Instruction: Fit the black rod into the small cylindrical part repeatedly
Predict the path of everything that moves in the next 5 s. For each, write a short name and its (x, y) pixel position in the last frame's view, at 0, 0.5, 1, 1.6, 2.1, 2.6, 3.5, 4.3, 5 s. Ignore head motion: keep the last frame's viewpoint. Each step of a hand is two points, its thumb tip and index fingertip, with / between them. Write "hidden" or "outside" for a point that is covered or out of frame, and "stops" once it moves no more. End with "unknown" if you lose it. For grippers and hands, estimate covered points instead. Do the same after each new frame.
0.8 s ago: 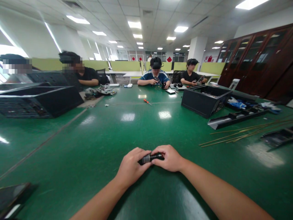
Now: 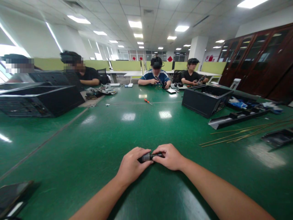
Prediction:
metal cylindrical part with black rod: (146, 158) (146, 157) (146, 157) (146, 156) (145, 156) (145, 155) (144, 154) (142, 152) (142, 151)
small black coil spring: (157, 156) (156, 155) (156, 154) (157, 154) (157, 153) (158, 153) (159, 151) stops
left hand: (151, 160)/(152, 153) (151, 160)/(151, 152) (151, 160)/(151, 152) (151, 160)/(151, 151) (150, 159)/(151, 150) (150, 159)/(150, 150) (149, 156)/(149, 148) (147, 154)/(148, 147) (146, 155)/(147, 147)
right hand: (154, 159)/(151, 157) (154, 159)/(152, 157) (154, 158)/(152, 157) (155, 157)/(153, 156) (155, 156)/(154, 156) (156, 156)/(154, 155) (157, 153)/(155, 153) stops

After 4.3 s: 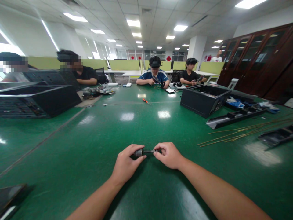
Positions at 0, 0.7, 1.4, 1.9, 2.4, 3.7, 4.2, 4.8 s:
metal cylindrical part with black rod: (139, 153) (139, 152) (135, 149) (90, 148) hidden (55, 172) (55, 172) (119, 155)
small black coil spring: (157, 151) (158, 150) (160, 147) (164, 138) (164, 137) hidden hidden hidden
left hand: (144, 155)/(145, 148) (144, 156)/(144, 148) (142, 151)/(140, 145) (99, 147)/(94, 145) unknown
right hand: (155, 154)/(153, 153) (155, 154)/(154, 153) (157, 150)/(155, 149) (163, 136)/(162, 137) (161, 138)/(160, 137) (158, 140)/(151, 149) (158, 142)/(151, 149) (157, 148)/(153, 142)

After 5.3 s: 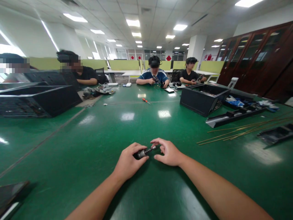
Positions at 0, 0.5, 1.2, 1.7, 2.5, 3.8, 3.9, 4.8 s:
small black coil spring: (148, 150) (154, 153) (155, 153) (155, 151) (155, 150) (156, 147) (156, 147) (157, 146)
left hand: (147, 157)/(148, 150) (149, 157)/(149, 150) (148, 157)/(149, 151) (148, 155)/(148, 150) (147, 154)/(147, 149) (145, 152)/(145, 146) stops
right hand: (155, 158)/(150, 143) (153, 158)/(150, 152) (152, 156)/(151, 154) (152, 156)/(150, 153) (152, 153)/(150, 152) (153, 150)/(152, 150) (153, 150)/(152, 150) (154, 147)/(153, 148)

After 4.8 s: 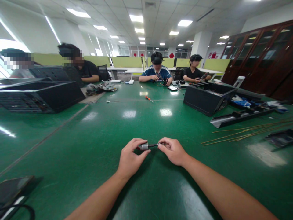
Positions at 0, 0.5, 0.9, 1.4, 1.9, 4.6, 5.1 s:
metal cylindrical part with black rod: (144, 147) (144, 147) (141, 145) (100, 141) hidden (76, 149) (106, 145)
left hand: (148, 150)/(148, 143) (148, 150)/(148, 143) (146, 147)/(144, 140) (106, 140)/(102, 140) unknown
right hand: (158, 146)/(157, 146) (159, 146)/(158, 146) (163, 141)/(162, 141) (168, 134)/(167, 136) (167, 135)/(165, 137) (157, 151)/(154, 155) (155, 154)/(152, 156)

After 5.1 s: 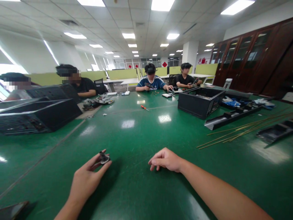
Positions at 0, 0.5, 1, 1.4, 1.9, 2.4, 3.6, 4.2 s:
metal cylindrical part with black rod: (104, 159) (142, 167) (143, 168) (143, 168) (142, 167) (141, 166) (139, 165) (139, 165)
small black coil spring: hidden (149, 163) (153, 165) (154, 164) (153, 163) (153, 163) (154, 161) (155, 160)
left hand: (111, 161)/(107, 151) (147, 170)/(148, 158) (147, 171)/(147, 164) (146, 171)/(147, 163) (145, 171)/(145, 162) (144, 170)/(144, 162) (142, 169)/(143, 161) (142, 169)/(142, 160)
right hand: (150, 163)/(149, 165) (152, 172)/(148, 153) (149, 169)/(148, 166) (150, 169)/(148, 167) (151, 168)/(149, 165) (151, 167)/(148, 164) (152, 165)/(151, 163) (153, 164)/(151, 163)

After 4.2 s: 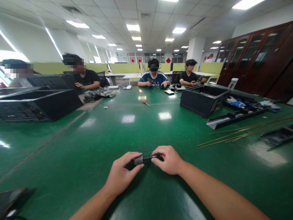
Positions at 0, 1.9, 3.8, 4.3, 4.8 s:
metal cylindrical part with black rod: (139, 160) (68, 154) (71, 159) (71, 159) (82, 153)
small black coil spring: (155, 156) (159, 148) hidden hidden hidden
left hand: (141, 164)/(142, 155) (81, 150)/(66, 146) unknown
right hand: (153, 160)/(151, 158) (157, 150)/(156, 149) (163, 136)/(157, 145) (162, 137)/(157, 146) (161, 139)/(156, 146)

